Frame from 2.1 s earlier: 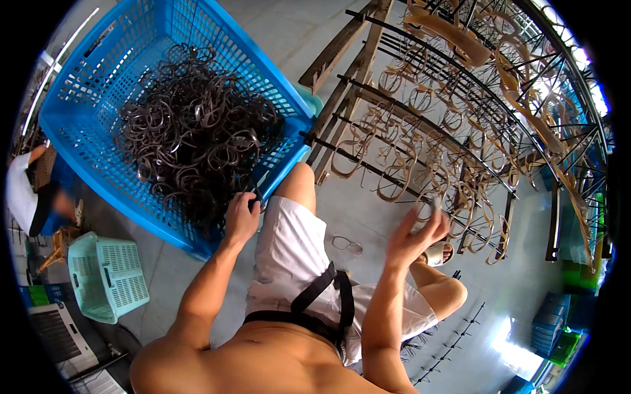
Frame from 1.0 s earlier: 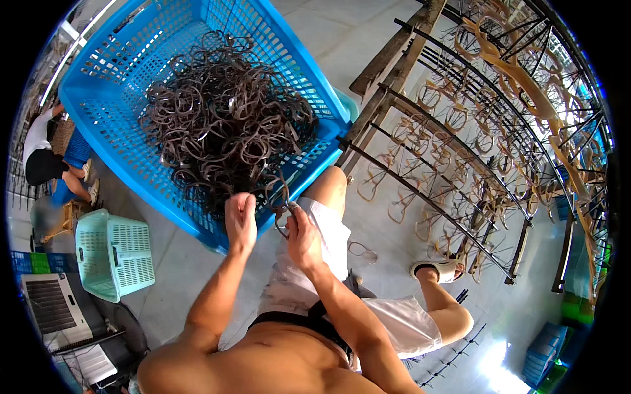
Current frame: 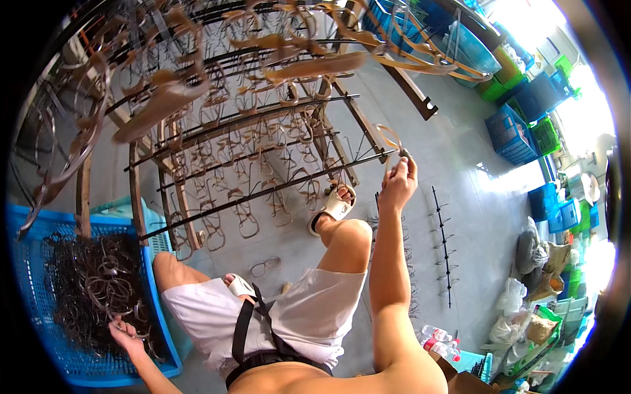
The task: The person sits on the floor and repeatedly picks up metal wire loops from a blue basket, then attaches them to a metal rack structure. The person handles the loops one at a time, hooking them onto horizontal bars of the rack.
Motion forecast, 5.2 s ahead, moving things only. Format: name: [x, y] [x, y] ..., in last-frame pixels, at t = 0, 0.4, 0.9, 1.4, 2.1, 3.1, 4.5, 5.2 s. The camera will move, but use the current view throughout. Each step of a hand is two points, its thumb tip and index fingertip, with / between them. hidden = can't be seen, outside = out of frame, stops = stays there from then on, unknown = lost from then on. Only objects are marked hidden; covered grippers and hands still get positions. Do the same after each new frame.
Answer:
brown eyeglass frame: [393, 150] [362, 145] [355, 147] [354, 146] [349, 151] [367, 152] [351, 154] [361, 153]
brown eyeglass frame: [108, 295] [114, 292] [122, 287] [132, 255] [147, 245] [148, 244] [146, 242] [157, 279]
left hand: [113, 319]/[117, 315] [100, 318]/[103, 318] [111, 282]/[102, 267] [136, 249]/[125, 242] [151, 235]/[143, 234] [151, 236]/[144, 235] [147, 238]/[146, 236] [164, 285]/[157, 276]
right hand: [402, 159]/[398, 155] [379, 148]/[374, 144] [372, 142]/[366, 139] [371, 144]/[365, 140] [364, 160]/[358, 148] [377, 159]/[377, 148] [364, 165]/[363, 151] [267, 244]/[264, 212]

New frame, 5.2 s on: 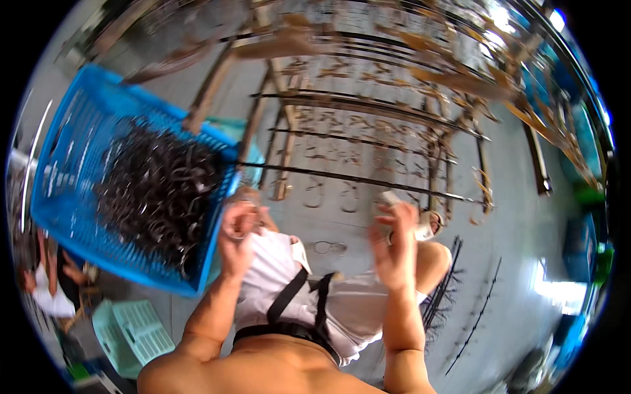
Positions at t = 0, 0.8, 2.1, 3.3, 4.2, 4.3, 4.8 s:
brown eyeglass frame: [245, 209] [335, 255] [443, 185] stops
brown eyeglass frame: hidden [304, 255] [251, 184] [251, 182] [248, 190] [297, 222] [416, 178]
left hand: [249, 217]/[246, 206] [309, 254]/[311, 258] [244, 162]/[250, 167] [248, 164]/[253, 166] [239, 185]/[249, 184] [276, 200]/[288, 202] [206, 200]/[195, 192]
right hand: [373, 230]/[389, 201] [351, 252]/[366, 224] [456, 197]/[451, 189] [459, 194]/[452, 188] [428, 208]/[449, 202] [332, 234]/[348, 208] [429, 188]/[421, 184]

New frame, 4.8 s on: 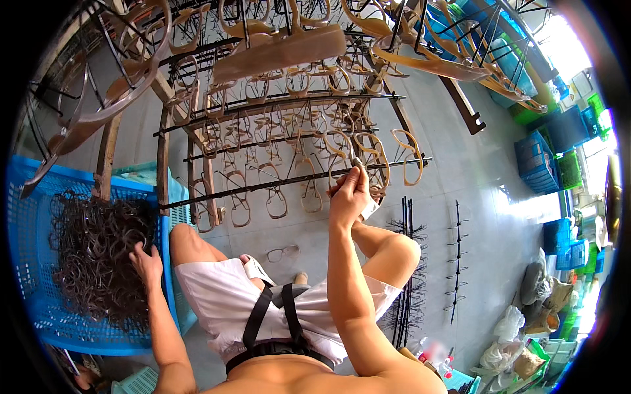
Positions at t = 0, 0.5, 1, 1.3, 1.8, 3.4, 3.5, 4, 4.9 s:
brown eyeglass frame: [340, 163] [338, 163] [323, 169] [321, 169] hidden [332, 168] stops
brown eyeglass frame: hidden [131, 250] [131, 244] [131, 244] [139, 238] [287, 175] [286, 175] [295, 171] [294, 175]
left hand: [150, 248]/[137, 243] [133, 250]/[130, 251] [141, 256]/[135, 245] [133, 239]/[127, 238] [140, 258]/[144, 255] [155, 251]/[153, 249] [154, 253]/[145, 250] [153, 244]/[145, 238] [176, 283]/[177, 278]
right hand: [356, 168]/[347, 167] [353, 169]/[343, 170] [337, 175]/[332, 175] [335, 175]/[331, 178] [282, 207]/[298, 185] [297, 188]/[297, 176] [298, 187]/[301, 174] [307, 181]/[304, 177] [225, 263]/[226, 235]

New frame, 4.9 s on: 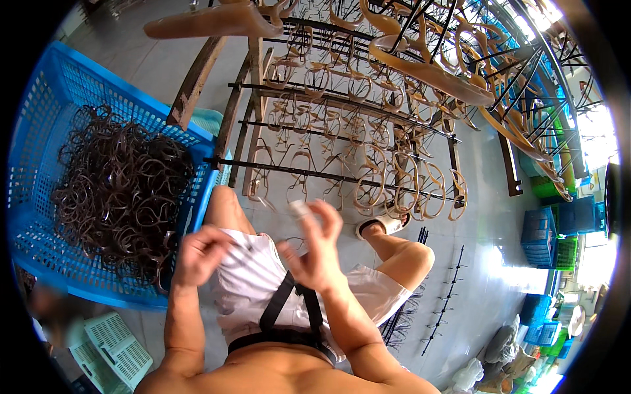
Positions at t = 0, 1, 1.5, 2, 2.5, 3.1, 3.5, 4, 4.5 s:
brown eyeglass frame: [233, 248] [338, 172] [330, 166] [331, 167] [315, 167] [324, 169] stops
brown eyeglass frame: hidden hidden hidden [180, 178] [179, 184] [179, 185] [220, 205] [241, 213] [236, 218]
brown eyeglass frame: hidden hidden hidden hidden hidden hidden [227, 217] [218, 242] [228, 243]
left hand: [220, 246]/[222, 241] [190, 179]/[180, 174] [190, 181]/[184, 181] [171, 205]/[165, 193] [184, 206]/[183, 204] [181, 203]/[180, 201] [192, 235]/[200, 229] [208, 244]/[203, 228] [200, 232]/[189, 224]
right hand: [290, 240]/[306, 214] [346, 190]/[346, 184] [342, 183]/[338, 175] [341, 182]/[333, 178] [322, 182]/[324, 173] [333, 180]/[334, 174] [256, 233]/[269, 203] [263, 226]/[248, 225] [364, 169]/[403, 161]

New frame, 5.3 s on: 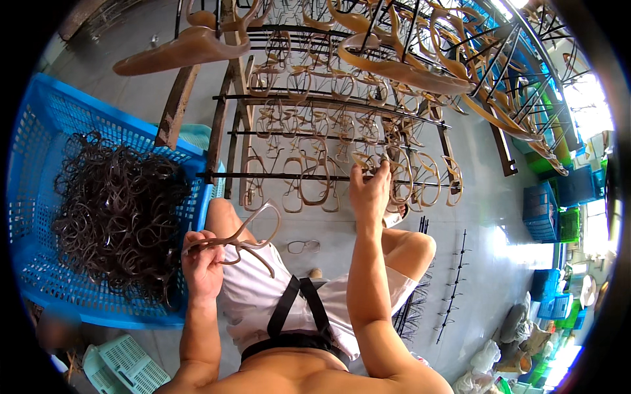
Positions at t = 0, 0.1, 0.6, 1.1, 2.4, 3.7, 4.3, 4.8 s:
brown eyeglass frame: [246, 229] [247, 228] [239, 232] [256, 229] [351, 175] [363, 222] [364, 225] [360, 230]
brown eyeglass frame: [240, 255] [239, 253] [225, 244] [244, 240] [357, 200] [350, 238] [351, 239] [347, 241]
left hand: [213, 246]/[202, 241] [213, 246]/[203, 241] [201, 223]/[196, 225] [240, 183]/[248, 176] [322, 159]/[336, 171] [351, 177]/[348, 175] [354, 180]/[350, 189] [353, 179]/[348, 179]
right hand: [358, 167]/[388, 160] [360, 168]/[388, 161] [354, 169]/[372, 165] [348, 172]/[368, 172] [360, 173]/[351, 174] stops

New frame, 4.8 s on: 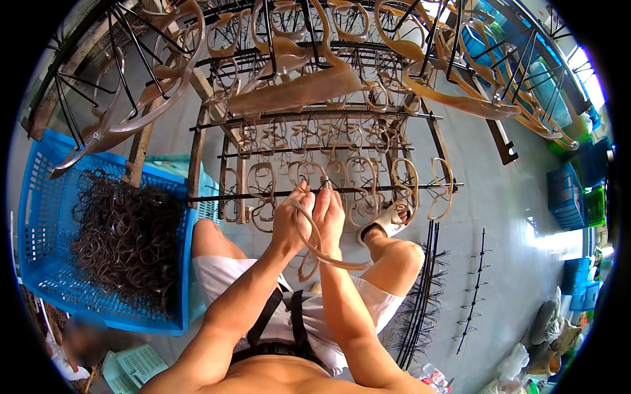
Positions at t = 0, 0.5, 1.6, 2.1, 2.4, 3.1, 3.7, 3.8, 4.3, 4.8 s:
brown eyeglass frame: [323, 244] [324, 243] [326, 240] [333, 234] [308, 247] [239, 272] [225, 236] [241, 224] [247, 179] [241, 181]
brown eyeglass frame: [309, 256] [310, 257] [312, 254] [326, 253] [310, 280] [247, 285] [220, 279] [212, 284] [218, 245] [219, 253]
left hand: [308, 193]/[309, 192] [313, 194]/[317, 200] [313, 193]/[315, 199] [313, 191]/[316, 199] [285, 231]/[297, 226] [225, 264]/[236, 263] [219, 278]/[228, 265] [213, 274]/[219, 260] [218, 193]/[227, 189] [219, 197]/[229, 196]
right hand: [323, 188]/[319, 191] [313, 192]/[316, 195] [308, 192]/[308, 193] [319, 186]/[317, 193] [340, 201]/[331, 194] [267, 260]/[261, 265] [241, 248]/[236, 255] [246, 238]/[244, 236] [255, 184]/[256, 187] [248, 186]/[251, 186]

